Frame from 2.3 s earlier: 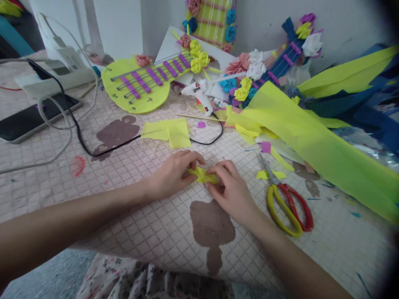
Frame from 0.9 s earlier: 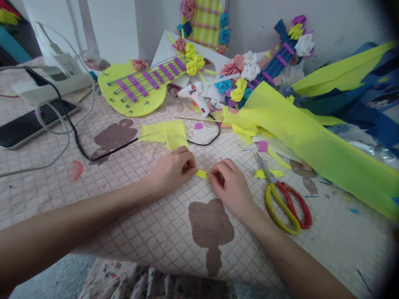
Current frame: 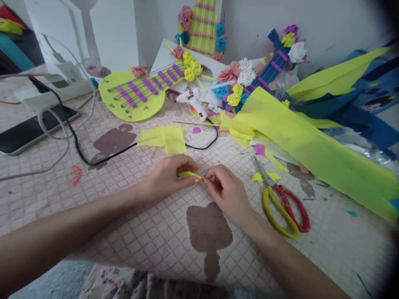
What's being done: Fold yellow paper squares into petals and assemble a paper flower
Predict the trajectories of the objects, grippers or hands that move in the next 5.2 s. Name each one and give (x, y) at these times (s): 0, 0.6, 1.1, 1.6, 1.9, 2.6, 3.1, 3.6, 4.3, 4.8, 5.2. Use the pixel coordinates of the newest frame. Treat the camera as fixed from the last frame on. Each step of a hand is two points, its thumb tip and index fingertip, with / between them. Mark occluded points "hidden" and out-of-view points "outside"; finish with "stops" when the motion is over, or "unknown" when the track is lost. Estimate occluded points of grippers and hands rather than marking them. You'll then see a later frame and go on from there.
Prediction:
folded yellow paper petal: (193, 175) (195, 173) (199, 173) (202, 172) (207, 168) (271, 175) (269, 175) (259, 177) stops
scissors with red and yellow handles: (278, 197) (278, 197) (278, 197) (278, 197) (278, 197) (274, 194) (308, 193) (277, 197) stops
yellow paper square: (175, 141) (175, 141) (175, 141) (175, 141) (175, 141) (175, 141) (175, 141) (175, 141) (190, 156) (194, 172) (193, 174)
left hand: (198, 178)/(196, 172) (200, 177)/(197, 181) (193, 164)/(195, 172) (197, 168)/(194, 173) (202, 165)/(199, 169) (259, 173)/(261, 171) (255, 176)/(258, 169) (232, 174)/(239, 171) (176, 162)/(182, 163) (179, 177)/(190, 178) (178, 177)/(187, 182)
right hand: (210, 180)/(208, 182) (204, 179)/(206, 184) (208, 174)/(209, 178) (218, 171)/(212, 171) (280, 175)/(273, 171) (280, 206)/(285, 198) (305, 208)/(321, 200) (289, 206)/(294, 197) (211, 179)/(206, 162) (210, 183)/(201, 175) (205, 184)/(199, 186)

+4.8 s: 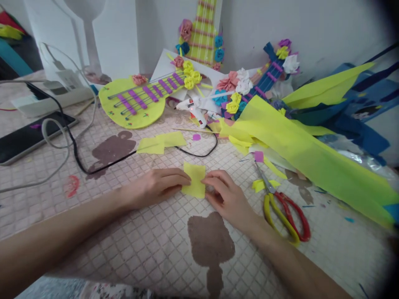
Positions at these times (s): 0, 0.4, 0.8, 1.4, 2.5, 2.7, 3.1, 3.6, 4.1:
yellow paper square: (194, 180) (193, 183) (193, 185) (195, 189) (197, 187) stops
left hand: (179, 187)/(191, 188) (178, 187)/(187, 191) (180, 189)/(187, 194) (184, 194)/(189, 197) (188, 195)/(192, 194) (189, 196)/(189, 199) (192, 195)/(189, 197) stops
right hand: (211, 192)/(201, 185) (206, 193)/(200, 195) (205, 196)/(200, 197) (205, 202)/(202, 205) (207, 199)/(204, 201) (208, 201)/(204, 200) (203, 199)/(203, 201) stops

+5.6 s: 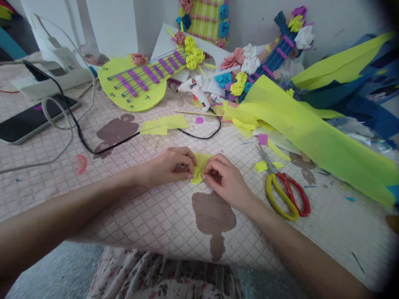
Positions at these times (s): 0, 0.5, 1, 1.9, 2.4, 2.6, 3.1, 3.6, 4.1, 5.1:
left hand: (193, 175)/(192, 178) (194, 171)/(191, 172) (193, 171)/(193, 173) (192, 170)/(190, 174) (192, 170)/(192, 173) (192, 170)/(191, 173) (193, 170)/(194, 170) (193, 175)/(195, 173) (195, 185)/(195, 174) (193, 175)/(195, 176)

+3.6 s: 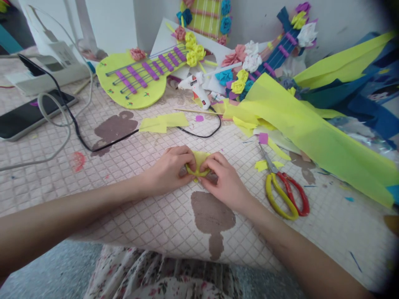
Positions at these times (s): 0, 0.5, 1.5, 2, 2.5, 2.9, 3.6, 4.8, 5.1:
left hand: (192, 174)/(194, 172) (194, 183)/(194, 173) (192, 173)/(194, 175) (192, 176)/(195, 169) (192, 176)/(194, 169) (197, 178)/(195, 169) (198, 178)/(195, 168) (199, 179)/(195, 167) (193, 155)/(188, 149)
right hand: (201, 178)/(201, 174) (198, 178)/(200, 175) (204, 175)/(203, 172) (205, 174)/(204, 174) (205, 174)/(204, 175) (204, 175)/(204, 175) (200, 175)/(204, 165) (205, 158)/(205, 151) (206, 159)/(207, 159)

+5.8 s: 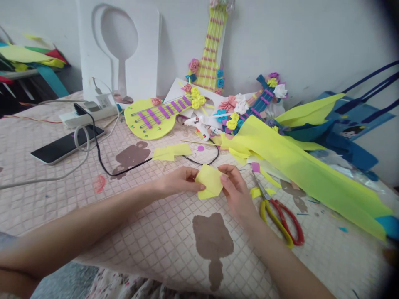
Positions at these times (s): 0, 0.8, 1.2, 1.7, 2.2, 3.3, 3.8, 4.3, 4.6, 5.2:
yellow paper square: (209, 182) (202, 194) (198, 195) (198, 195) (200, 190) stops
left hand: (208, 191)/(208, 187) (195, 197)/(194, 191) (197, 183)/(195, 183) (196, 181)/(196, 180) (199, 192)/(199, 183) (194, 196)/(194, 200) (195, 192)/(195, 195) stops
right hand: (221, 175)/(220, 172) (207, 184)/(209, 175) (204, 190)/(204, 180) (215, 194)/(205, 195) (210, 197)/(208, 196) (211, 201)/(209, 201) (208, 195)/(207, 197) stops

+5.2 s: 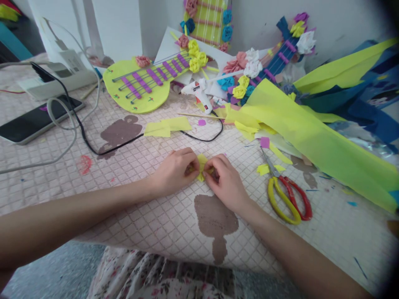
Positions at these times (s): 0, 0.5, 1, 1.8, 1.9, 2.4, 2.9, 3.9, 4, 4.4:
left hand: (195, 169)/(196, 171) (196, 170)/(198, 173) (195, 172)/(197, 173) (196, 172)/(197, 173) (196, 172)/(197, 173) (197, 178)/(198, 172) (199, 180)/(197, 173) (198, 175)/(204, 172) (197, 175)/(205, 171) (193, 162)/(196, 160)
right hand: (209, 174)/(206, 174) (209, 174)/(205, 175) (210, 174)/(207, 175) (209, 176)/(205, 175) (209, 176)/(205, 175) (207, 180)/(205, 175) (203, 178)/(204, 175) (215, 172)/(212, 167) (218, 170)/(214, 166) (219, 157)/(218, 162)

